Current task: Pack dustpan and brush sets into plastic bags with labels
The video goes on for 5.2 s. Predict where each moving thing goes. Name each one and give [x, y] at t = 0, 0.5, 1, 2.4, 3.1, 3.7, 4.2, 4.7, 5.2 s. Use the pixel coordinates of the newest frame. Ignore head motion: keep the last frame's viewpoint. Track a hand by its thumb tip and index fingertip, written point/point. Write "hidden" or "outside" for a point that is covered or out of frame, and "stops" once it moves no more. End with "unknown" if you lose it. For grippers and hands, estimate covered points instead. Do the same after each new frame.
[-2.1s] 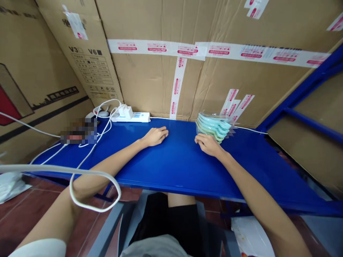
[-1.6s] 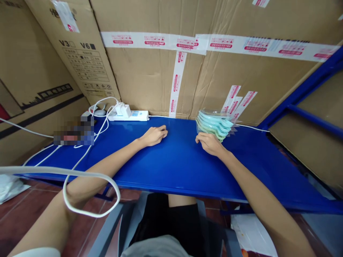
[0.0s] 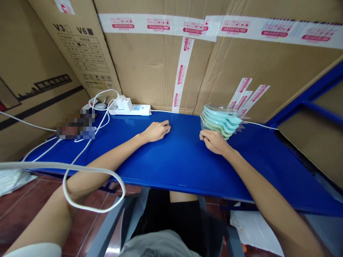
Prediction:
stack of light blue dustpan and brush sets: [221, 118] [221, 118] [221, 118] [219, 118] [210, 120] [208, 124] [205, 127] stops
bunch of clear plastic bags: [221, 116] [221, 116] [221, 116] [218, 116] [206, 119] [205, 126] [203, 127] stops
left hand: [166, 130]/[166, 134] [166, 130]/[166, 135] [167, 130]/[166, 134] [166, 131]/[166, 135] [171, 122]/[174, 118] [176, 129]/[182, 130] [179, 134]/[181, 134] [180, 136]/[179, 137] [180, 138]/[179, 138]
right hand: [206, 138]/[202, 142] [204, 138]/[202, 142] [205, 137]/[201, 140] [223, 126]/[229, 123] [227, 127]/[231, 125] [229, 130]/[239, 130] [225, 132]/[237, 131] stops

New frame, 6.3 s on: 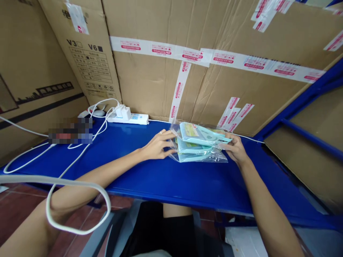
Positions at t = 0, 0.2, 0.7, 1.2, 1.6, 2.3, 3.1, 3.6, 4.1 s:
stack of light blue dustpan and brush sets: [198, 142] [198, 143] [198, 147] [198, 148] [197, 150] [199, 150] [204, 147] [203, 149] [191, 150]
bunch of clear plastic bags: [197, 143] [196, 144] [195, 147] [196, 148] [195, 151] [199, 152] [204, 147] [202, 148] [187, 150]
bunch of yellow-green paper labels: [191, 130] [190, 131] [189, 134] [189, 135] [188, 138] [188, 137] [185, 138] [180, 140] [153, 116]
left hand: [177, 151]/[176, 149] [177, 152]/[175, 150] [174, 147]/[176, 152] [177, 152]/[175, 154] [178, 155]/[172, 156] [179, 157]/[178, 159] [177, 150]/[178, 152] [178, 152]/[180, 154] [152, 113]/[143, 105]

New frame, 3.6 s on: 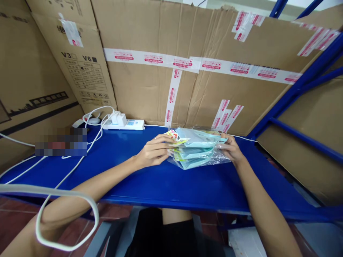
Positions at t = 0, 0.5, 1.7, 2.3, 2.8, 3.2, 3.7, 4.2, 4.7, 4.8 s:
stack of light blue dustpan and brush sets: [196, 150] [186, 151] [170, 152] [170, 152] [170, 152] [170, 152] [170, 152] [171, 148] [166, 146] [163, 146]
bunch of clear plastic bags: [195, 149] [182, 152] [165, 154] [165, 154] [165, 154] [165, 154] [165, 154] [166, 151] [158, 145] [158, 144]
bunch of yellow-green paper labels: [174, 143] [147, 121] [181, 147] [178, 145] [184, 151] [186, 153] [224, 169] [228, 171] stops
left hand: [173, 154]/[175, 156] [147, 118]/[138, 110] [172, 150]/[182, 148] [168, 143]/[173, 138] [166, 145]/[171, 147] [170, 157]/[179, 156] [161, 141]/[170, 139] [170, 154]/[174, 148] [175, 166]/[179, 164] [164, 168]/[170, 166]
right hand: [216, 146]/[224, 143] [206, 148]/[216, 146] [184, 151]/[177, 142] [190, 147]/[186, 141] [187, 158]/[190, 156] [181, 158]/[186, 160] [222, 165]/[226, 166] [206, 142]/[205, 144] [187, 146]/[181, 137] [185, 146]/[182, 137]

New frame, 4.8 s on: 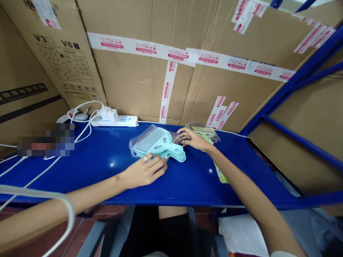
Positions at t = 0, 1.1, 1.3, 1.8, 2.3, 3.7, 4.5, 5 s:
stack of light blue dustpan and brush sets: [158, 144] [153, 148] [154, 148] [165, 139] [167, 140] [161, 169] stops
bunch of clear plastic bags: [152, 143] [150, 145] [150, 146] [165, 141] [169, 137] [132, 141] [138, 133] [117, 105]
left hand: [159, 167]/[165, 165] [140, 166]/[141, 156] [142, 162]/[144, 158] [142, 138]/[149, 131] [139, 132]/[148, 123] [118, 127]/[114, 116] [128, 111]/[136, 115] [115, 110]/[111, 104]
right hand: [181, 143]/[178, 134] [173, 146]/[172, 146] [172, 146]/[172, 147] [180, 124]/[182, 123] [186, 113]/[188, 112] unknown

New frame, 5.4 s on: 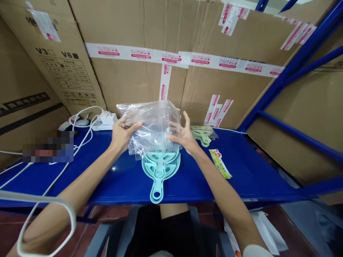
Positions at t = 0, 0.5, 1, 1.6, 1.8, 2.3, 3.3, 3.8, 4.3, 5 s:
bunch of clear plastic bags: [152, 128] [159, 128] [158, 129] [159, 128] [159, 130] [155, 136] [157, 133] [132, 136] [126, 136] [117, 135]
left hand: [144, 124]/[137, 117] [150, 128]/[144, 120] [150, 132]/[145, 125] [148, 132]/[132, 105] [147, 131]/[139, 112] [144, 126]/[139, 116] [145, 136]/[146, 120] [119, 135]/[126, 123] unknown
right hand: [169, 137]/[184, 111] [169, 131]/[171, 126] [172, 132]/[184, 111] [176, 130]/[184, 108] [174, 134]/[184, 109] [172, 129]/[190, 105] [172, 131]/[173, 122] [172, 136]/[170, 123] [173, 139]/[168, 130] [159, 128]/[148, 119]

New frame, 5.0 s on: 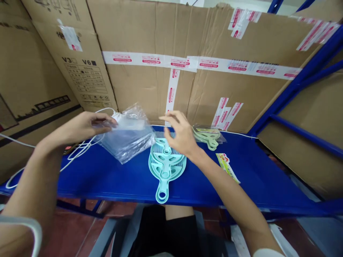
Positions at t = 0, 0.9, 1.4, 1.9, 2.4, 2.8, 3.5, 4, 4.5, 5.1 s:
bunch of clear plastic bags: [127, 135] [121, 139] [115, 150] [120, 142] [122, 144] [119, 143] stops
light blue hand brush: [163, 141] [163, 141] [163, 141] [163, 141] [163, 141] [163, 141] [163, 141] [168, 137] [167, 136] [161, 132]
left hand: [116, 130]/[118, 126] [115, 134]/[116, 128] [123, 144]/[127, 130] [109, 156]/[119, 142] [121, 149]/[122, 135] [119, 150]/[119, 137] [172, 197]/[172, 186] [168, 174]/[173, 172] [160, 198]/[164, 194] [152, 188]/[155, 186]
right hand: [166, 129]/[156, 121] [140, 138]/[140, 121] [121, 158]/[125, 141] [126, 160]/[125, 143] [127, 154]/[128, 136] [127, 155]/[132, 133] [172, 153]/[165, 152] [174, 154]/[170, 151] [167, 146]/[168, 141] [171, 141]/[169, 137]

